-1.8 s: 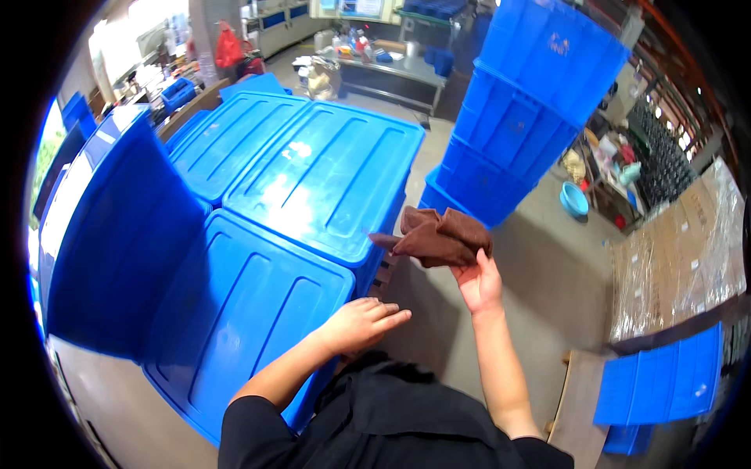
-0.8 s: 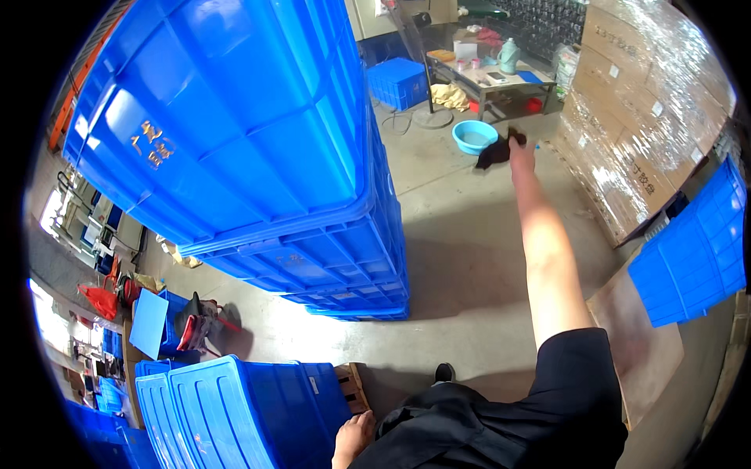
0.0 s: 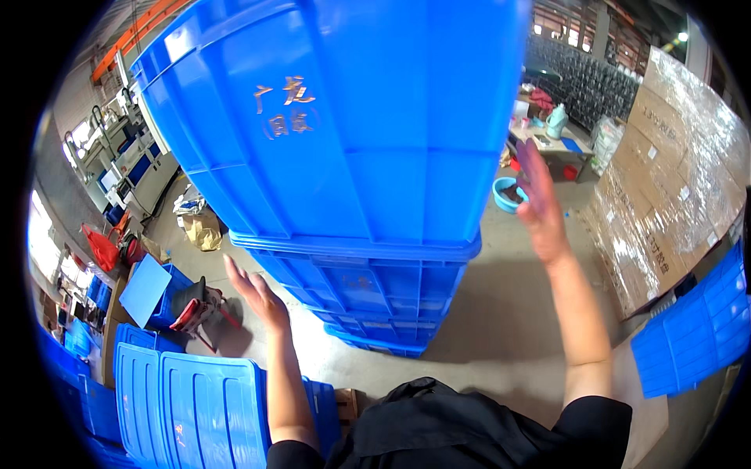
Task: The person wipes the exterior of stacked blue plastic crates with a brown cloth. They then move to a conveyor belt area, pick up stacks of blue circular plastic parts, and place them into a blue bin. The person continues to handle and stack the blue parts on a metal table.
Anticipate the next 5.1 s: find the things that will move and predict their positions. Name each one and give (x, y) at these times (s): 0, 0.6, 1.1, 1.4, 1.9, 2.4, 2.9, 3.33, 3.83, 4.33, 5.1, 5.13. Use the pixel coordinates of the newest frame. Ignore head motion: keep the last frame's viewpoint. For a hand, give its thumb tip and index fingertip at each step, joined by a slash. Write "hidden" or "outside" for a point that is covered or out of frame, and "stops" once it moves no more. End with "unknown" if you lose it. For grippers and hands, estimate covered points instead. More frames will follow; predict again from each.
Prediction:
open blue plastic crate: (340, 123) (396, 79) (464, 71) (468, 79) (485, 105) (478, 152) (450, 147) (422, 153) (416, 165) (414, 164) (386, 156) (381, 157)
left hand: (254, 274)/(230, 256) (201, 83)/(190, 74) (273, 26)/(225, 50) outside (468, 69)/(458, 61) (442, 150)/(433, 159) (425, 165)/(420, 171) (417, 172)/(414, 172) (438, 184)/(441, 187) (431, 180)/(423, 190) (412, 167)/(407, 175) (408, 168)/(404, 176)
right hand: (516, 202)/(528, 147) (569, 13)/(549, 6) (577, 35)/(551, 26) (556, 69)/(543, 65) (544, 122)/(537, 124) (516, 136)/(512, 139) (468, 115)/(464, 121) (425, 119)/(422, 130) (441, 147)/(445, 150) (455, 150)/(451, 157) (423, 141)/(423, 142) (417, 141)/(417, 143)

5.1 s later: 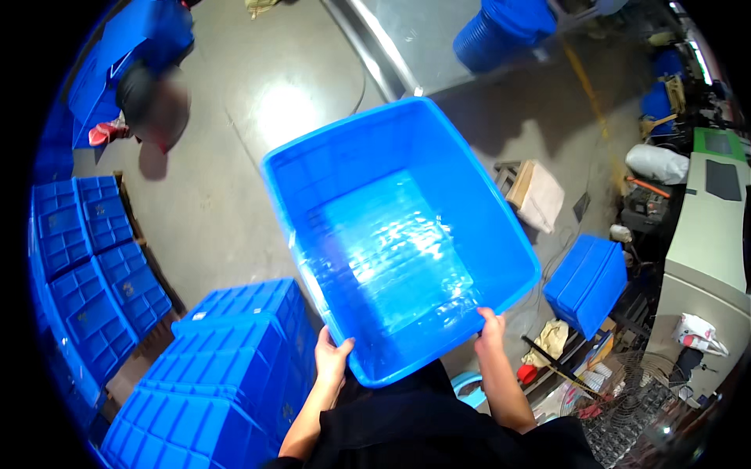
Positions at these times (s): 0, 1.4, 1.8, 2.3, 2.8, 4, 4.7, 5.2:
open blue plastic crate: (399, 240) (323, 76) stops
left hand: (350, 337)/(340, 320) (352, 257)/(342, 251) (417, 153)/(409, 151) (473, 87)/(468, 89) (496, 98)/(492, 102) (547, 112)/(535, 111) (569, 65)/(562, 64) (579, 62)/(570, 60)
right hand: (477, 307)/(486, 294) (484, 242)/(484, 235) (572, 173)/(570, 170) (590, 166)/(588, 166) (576, 238)/(569, 239) (620, 140)/(618, 140) (620, 84)/(616, 84) (613, 72)/(611, 73)

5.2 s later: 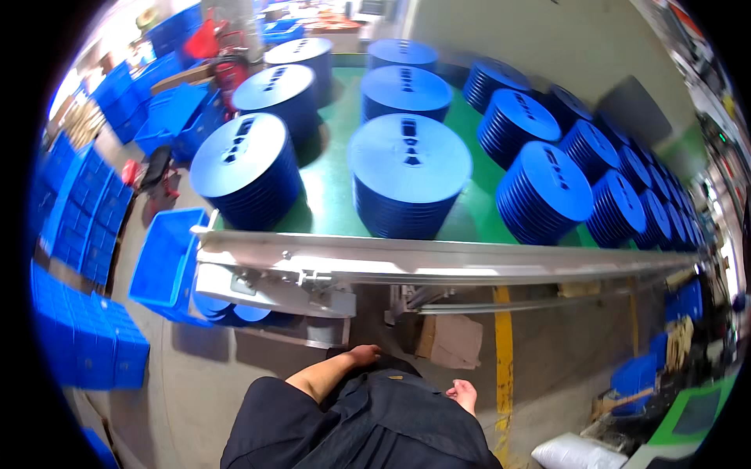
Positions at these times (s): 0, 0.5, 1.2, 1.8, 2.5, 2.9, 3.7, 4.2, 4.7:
stack of blue plastic discs: (246, 170) (246, 170) (256, 168) (383, 88) (421, 123) (423, 118) (98, 161) (74, 203) (159, 201)
stack of blue plastic discs: (408, 174) (408, 174) (408, 174) (408, 174) (395, 206) (396, 205) (100, 260) (87, 268) (158, 243)
left hand: (379, 358)/(379, 349) (299, 363)/(318, 361) (201, 150)/(233, 141) (289, 46)/(340, 48) (343, 121)/(378, 133) (354, 113)/(386, 127) (62, 188)/(101, 176) (57, 242)/(74, 227) (132, 225)/(147, 220)
right hand: (454, 382)/(452, 382) (365, 336)/(356, 319) (291, 144)/(304, 144) (482, 58)/(438, 57) (503, 151)/(469, 153) (503, 144)/(456, 144) (91, 141)/(97, 162) (82, 191)/(93, 206) (175, 191)/(174, 194)

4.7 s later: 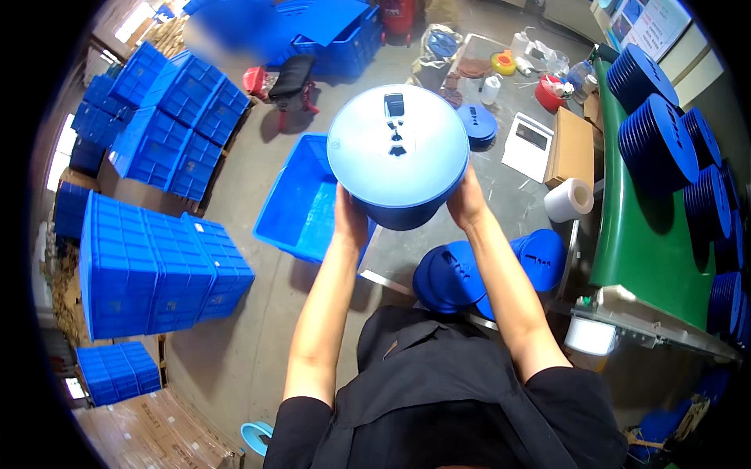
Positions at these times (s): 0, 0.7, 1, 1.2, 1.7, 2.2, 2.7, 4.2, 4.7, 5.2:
stack of blue plastic discs: (399, 147) (461, 168) (441, 164) (429, 163) (389, 168) (380, 167) (377, 167) (415, 164) (430, 168) (446, 172)
stack of blue plastic discs: (402, 216) (441, 181) (435, 178) (433, 179) (412, 181) (400, 179) (396, 177) (418, 172) (423, 179) (427, 185)
left hand: (341, 175)/(360, 166) (431, 177)/(431, 171) (434, 184)/(431, 176) (435, 193)/(430, 185) (443, 203)/(436, 207) (441, 189)/(434, 200) (442, 192)/(431, 202) (428, 192)/(427, 202) (407, 211)/(388, 203) (374, 210)/(374, 210)

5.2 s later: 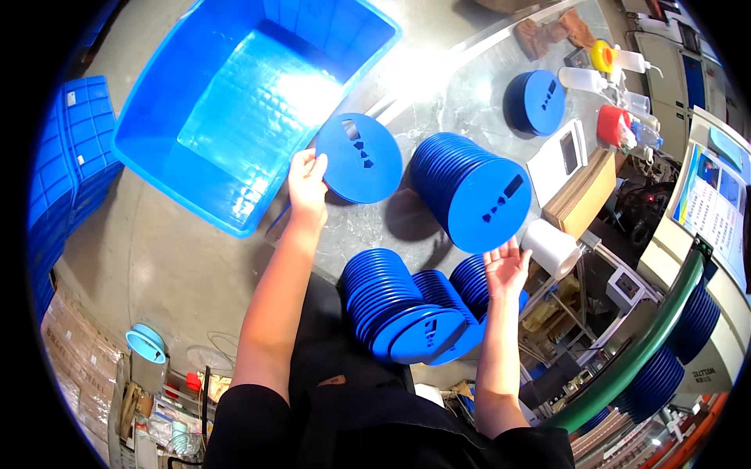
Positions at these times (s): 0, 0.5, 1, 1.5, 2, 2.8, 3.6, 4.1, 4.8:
single blue plastic disc: (358, 157) (439, 268) (692, 48) (574, 5) (574, 5) (574, 5) hidden hidden hidden
stack of blue plastic discs: hidden (650, 378) (650, 378) (650, 378) (650, 378) (650, 378) (663, 406) (655, 380) (654, 389)
left hand: (322, 157)/(321, 151) (320, 215)/(331, 192) (234, 236)/(255, 218) (285, 218)/(301, 207) (439, 288)/(437, 269) (677, 378)/(674, 350) (688, 408)/(686, 395) (682, 381)/(677, 357) (660, 391)/(652, 371)
right hand: (530, 249)/(510, 233) (475, 286)/(492, 238) (694, 72)/(665, 59) (535, 235)/(522, 211) (439, 357)/(441, 335) (633, 404)/(636, 380) (655, 423)/(667, 407) (647, 403)/(652, 383) (636, 403)/(642, 382)

